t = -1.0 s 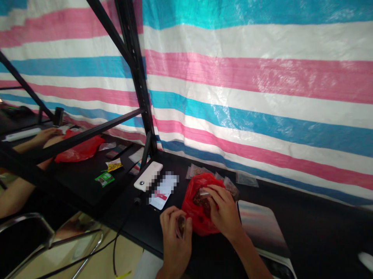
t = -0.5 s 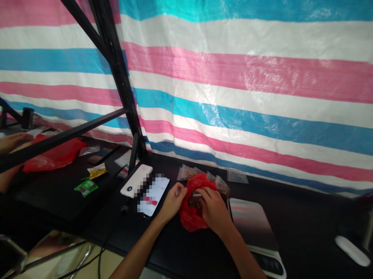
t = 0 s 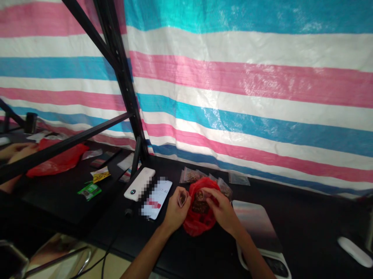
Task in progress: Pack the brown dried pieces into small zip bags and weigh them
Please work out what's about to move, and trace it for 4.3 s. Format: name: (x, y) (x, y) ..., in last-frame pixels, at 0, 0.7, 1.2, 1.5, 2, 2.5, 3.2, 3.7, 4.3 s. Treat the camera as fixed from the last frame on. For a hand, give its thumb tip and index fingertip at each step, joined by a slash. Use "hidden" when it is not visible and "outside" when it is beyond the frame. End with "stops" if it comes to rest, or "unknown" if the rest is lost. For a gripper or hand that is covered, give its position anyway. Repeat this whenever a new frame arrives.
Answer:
small zip bag with brown pieces: (182, 198) (186, 202) (188, 198) (184, 200) (182, 196) (185, 199) (186, 200) (186, 207) (253, 209)
small clear plastic scoop cup: (202, 195) (200, 193) (205, 200) (200, 204) (205, 197) (196, 197) (197, 198) (196, 202) (200, 202)
left hand: (192, 196)/(187, 197) (193, 199)/(193, 195) (193, 201)/(194, 190) (191, 197)/(192, 192) (191, 195)/(189, 189) (196, 199)/(190, 192) (195, 200)/(192, 191) (189, 202)/(189, 193) (199, 211)/(198, 193)
right hand: (208, 198)/(200, 190) (204, 197)/(201, 190) (214, 202)/(202, 197) (208, 207)/(197, 201) (208, 198)/(202, 191) (201, 198)/(198, 190) (203, 199)/(198, 190) (189, 215)/(188, 214) (271, 211)/(267, 208)

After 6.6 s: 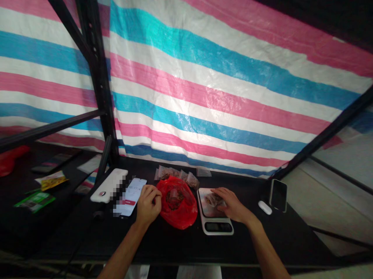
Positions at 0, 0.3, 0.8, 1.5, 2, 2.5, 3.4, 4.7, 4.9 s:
small zip bag with brown pieces: (213, 200) (206, 195) (186, 197) (217, 193) (207, 196) (219, 201) (213, 203) (166, 190) (167, 191)
left hand: (157, 192)/(162, 198) (156, 193)/(161, 199) (154, 193)/(159, 199) (155, 193)/(160, 199) (160, 194)/(163, 200) (158, 193)/(162, 200) (157, 193)/(161, 199) (164, 190)/(167, 188) (164, 189)/(166, 186)
right hand: (221, 206)/(210, 191) (207, 199)/(201, 189) (189, 202)/(181, 192) (214, 196)/(209, 186) (207, 195)/(200, 191) (188, 195)/(187, 188) (210, 194)/(203, 188) (171, 186)/(170, 184) (170, 185)/(168, 187)

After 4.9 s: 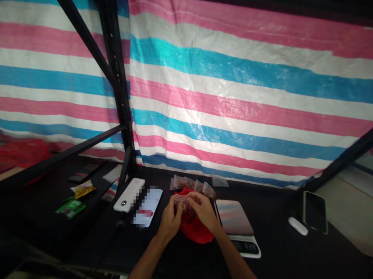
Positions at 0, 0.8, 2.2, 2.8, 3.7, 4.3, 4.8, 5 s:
small zip bag with brown pieces: (184, 202) (187, 203) (207, 186) stops
empty clear zip bag: (220, 181) (220, 181) (220, 181) (219, 181) (179, 239) (172, 245) (174, 250) (176, 259)
left hand: (181, 201)/(182, 197) (183, 200)/(186, 201) (180, 203)/(185, 201) (179, 204)/(184, 203) (174, 227)/(168, 221) (182, 241)/(177, 240) (174, 260)/(163, 230) (174, 251)/(176, 244)
right hand: (187, 197)/(185, 198) (191, 199)/(189, 203) (204, 186)/(205, 187) (217, 179)/(218, 174) (185, 250)/(187, 242) (185, 256)/(185, 248) unknown

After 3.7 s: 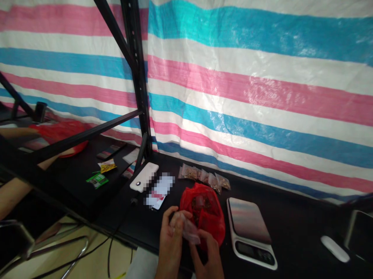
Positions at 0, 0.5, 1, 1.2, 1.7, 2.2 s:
empty clear zip bag: (186, 228) (178, 232) (179, 239) (181, 248) (173, 252) (188, 239)
left hand: (182, 217)/(177, 209) (189, 232)/(184, 230) (179, 250)/(171, 216) (179, 240)/(183, 233) (177, 240)/(182, 239) (200, 228)/(196, 224)

